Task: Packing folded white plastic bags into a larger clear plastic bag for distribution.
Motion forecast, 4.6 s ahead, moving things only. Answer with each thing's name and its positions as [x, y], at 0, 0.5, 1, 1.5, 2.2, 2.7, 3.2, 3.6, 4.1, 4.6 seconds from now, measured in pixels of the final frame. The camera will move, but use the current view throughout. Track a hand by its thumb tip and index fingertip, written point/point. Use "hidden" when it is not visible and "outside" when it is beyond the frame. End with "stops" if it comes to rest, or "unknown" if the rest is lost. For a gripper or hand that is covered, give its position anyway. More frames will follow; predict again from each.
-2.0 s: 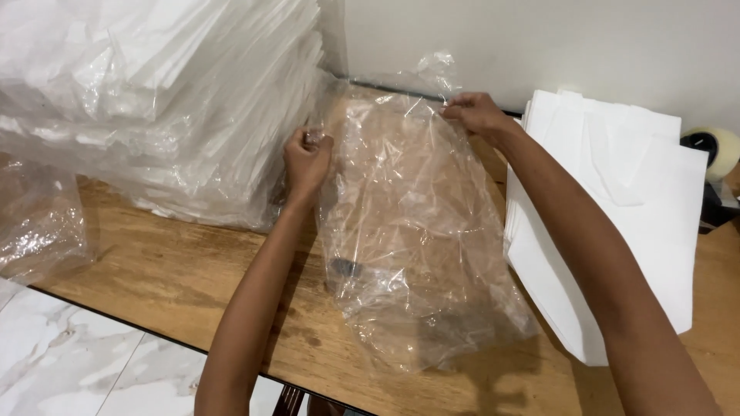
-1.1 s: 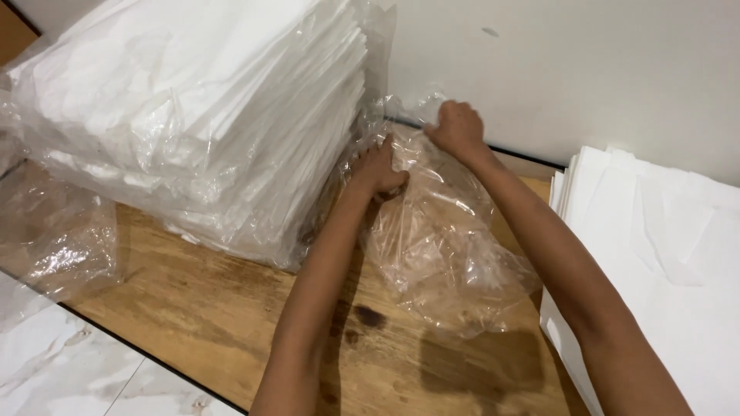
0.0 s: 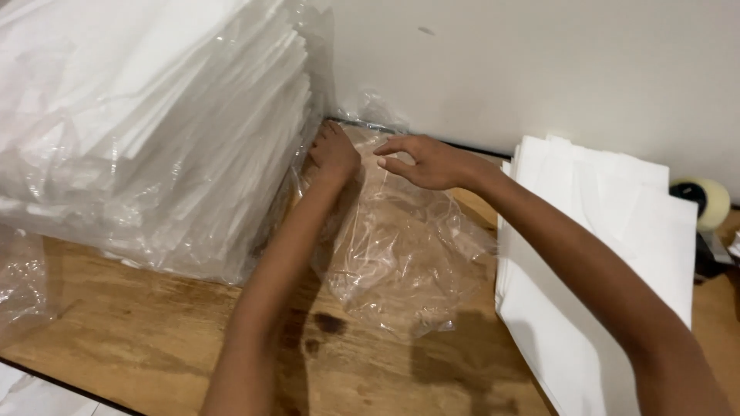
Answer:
bunch of folded white bags: [601, 295] [601, 295] [604, 305] [625, 386] [618, 396] outside [568, 410] [533, 389] [493, 361] [482, 351]
left hand: [347, 152]/[330, 124] [455, 350]/[440, 248] [426, 273]/[421, 275] [461, 331]/[428, 280] [431, 349]/[420, 290] [432, 327]/[430, 293] [436, 292]/[442, 280] [447, 310]/[468, 295] [430, 314]/[452, 277] [427, 320]/[466, 280]
right hand: [381, 158]/[376, 158] [503, 310]/[503, 276] [571, 370]/[546, 332] [506, 407]/[518, 340] [543, 348]/[561, 294] [568, 302]/[571, 278] [486, 352]/[480, 322] [436, 339]/[440, 297] [426, 307]/[428, 261] [444, 267]/[439, 225]

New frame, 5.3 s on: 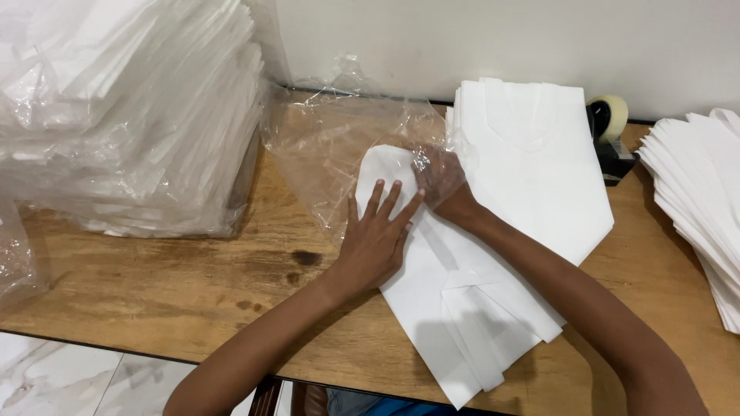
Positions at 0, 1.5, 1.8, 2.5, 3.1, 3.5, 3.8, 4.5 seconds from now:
clear plastic bag: [361, 156] [360, 160] [366, 156] [378, 166] [375, 168] [373, 167] [368, 168] [378, 171]
bunch of folded white bags: [451, 266] [393, 223] [404, 227] [385, 181] [365, 162] stops
bunch of folded white bags: [532, 171] [532, 171] [532, 171] [532, 171] [532, 171] [532, 171] [529, 180] [525, 249]
left hand: [404, 227]/[421, 193] [416, 244]/[436, 216] [407, 229]/[423, 200] [424, 248]/[446, 223] [412, 256]/[436, 218] [402, 246]/[415, 211] [391, 249]/[399, 217] [399, 216]/[405, 195]
right hand: [416, 172]/[421, 154] [361, 136]/[368, 126] [404, 195]/[386, 176] [374, 207]/[373, 178] [374, 173]/[368, 152] [436, 254]/[440, 246] [505, 248]/[508, 218] [479, 296]/[452, 280]

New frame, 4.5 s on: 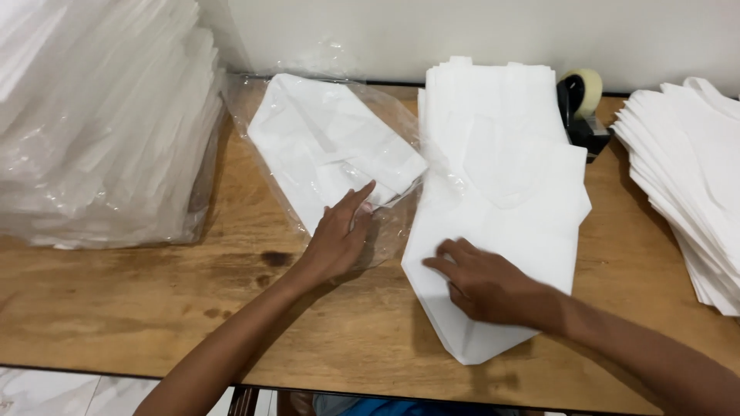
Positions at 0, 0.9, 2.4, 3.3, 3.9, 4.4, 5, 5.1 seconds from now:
bunch of folded white bags: [497, 237] [502, 291] [404, 212] [329, 150] [321, 153] [325, 144] stops
bunch of folded white bags: [491, 98] [491, 98] [491, 98] [491, 98] [491, 98] [504, 165] [517, 254] [516, 256]
left hand: [366, 209]/[373, 185] [369, 202]/[382, 179] [390, 241]/[407, 206] [391, 244]/[409, 212] [390, 244]/[398, 207] [388, 246]/[388, 212] [378, 222]/[387, 204] [382, 221]/[389, 204]
right hand: [456, 285]/[428, 270] [437, 200]/[428, 181] [358, 211]/[355, 174] [304, 142]/[304, 120] [412, 226]/[394, 200] [491, 232]/[489, 203] [452, 300]/[457, 257] [446, 290]/[444, 257]

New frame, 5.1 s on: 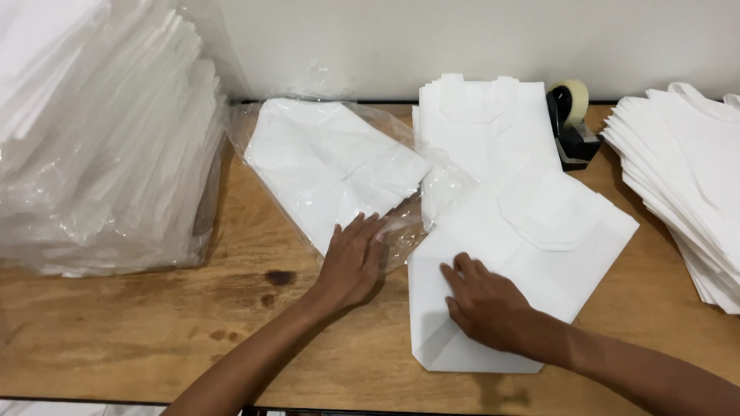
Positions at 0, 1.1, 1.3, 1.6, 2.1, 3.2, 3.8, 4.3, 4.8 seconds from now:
bunch of folded white bags: [515, 263] [493, 284] [478, 273] [461, 266] [435, 264] [329, 183] [324, 185] [316, 170] [312, 175]
left hand: [381, 235]/[388, 218] [361, 240]/[379, 202] [367, 252]/[387, 207] [378, 265]/[398, 221] [379, 261]/[400, 222] [377, 265]/[403, 227] [379, 262]/[404, 224] [384, 260]/[401, 227] [382, 258]/[392, 221]
right hand: [448, 300]/[445, 267] [464, 194]/[459, 188] [467, 181]/[467, 173] [461, 182]/[470, 160] [404, 287]/[396, 247] [336, 198]/[327, 174] [369, 236]/[353, 197] [326, 198]/[320, 165] [385, 221]/[369, 190]

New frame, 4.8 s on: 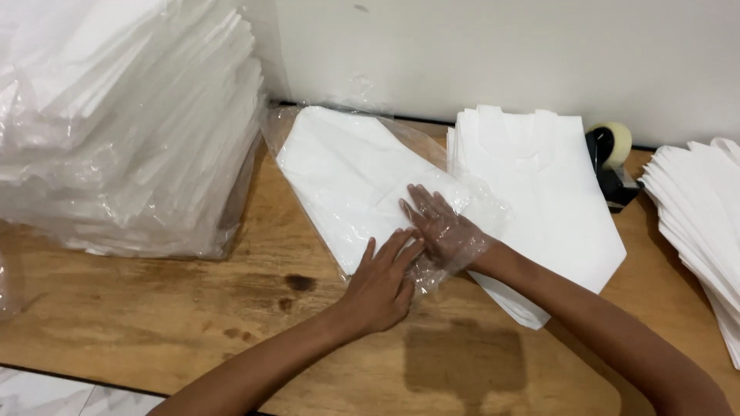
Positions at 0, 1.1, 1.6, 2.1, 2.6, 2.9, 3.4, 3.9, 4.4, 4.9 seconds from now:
bunch of folded white bags: [361, 187] [400, 180] stops
bunch of folded white bags: [534, 208] [529, 255] [529, 276] [532, 289] [519, 331] [528, 330] [524, 321] [497, 287] [467, 289] [435, 262]
left hand: [408, 278]/[422, 241] [389, 273]/[404, 247] [402, 263]/[407, 247] [406, 252]/[412, 235] [402, 244]/[418, 227] [398, 242]/[418, 225] [387, 244]/[415, 216] [413, 258]/[437, 232] [417, 264]/[436, 240] [421, 271]/[441, 248]
right hand: [411, 240]/[398, 206] [490, 308]/[468, 277] [483, 283]/[453, 261] [453, 280]/[435, 264] [462, 262]/[455, 254] [484, 240]/[459, 224] [535, 228]/[511, 212] [521, 202]/[511, 183] [455, 245]/[450, 218] [412, 273]/[401, 237]

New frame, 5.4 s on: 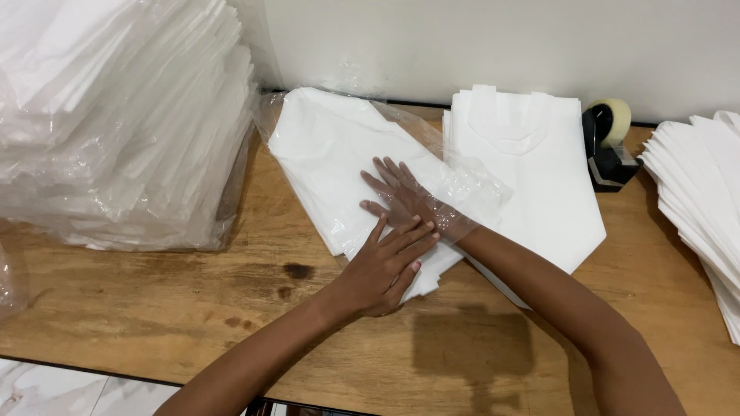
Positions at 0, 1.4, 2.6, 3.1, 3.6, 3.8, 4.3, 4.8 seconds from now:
clear plastic bag: [372, 173] [378, 180] [369, 183] [364, 180] [369, 177] [369, 181] [369, 178] [343, 170]
bunch of folded white bags: [387, 202] [365, 177] [348, 166] [348, 165] [354, 169] [376, 185] [404, 244] [481, 251]
left hand: [415, 264]/[441, 237] [388, 229]/[400, 206] [371, 241]/[375, 186] [357, 233]/[363, 193] [363, 218]/[358, 187] [353, 198]/[361, 185] [370, 203]/[362, 198] [351, 195]/[337, 191]
right hand: [361, 209]/[360, 174] [405, 233]/[389, 197] [392, 211]/[376, 191] [390, 213]/[378, 190] [400, 215]/[385, 188] [404, 237]/[391, 208] [436, 301]/[420, 280] [578, 240]/[562, 229]

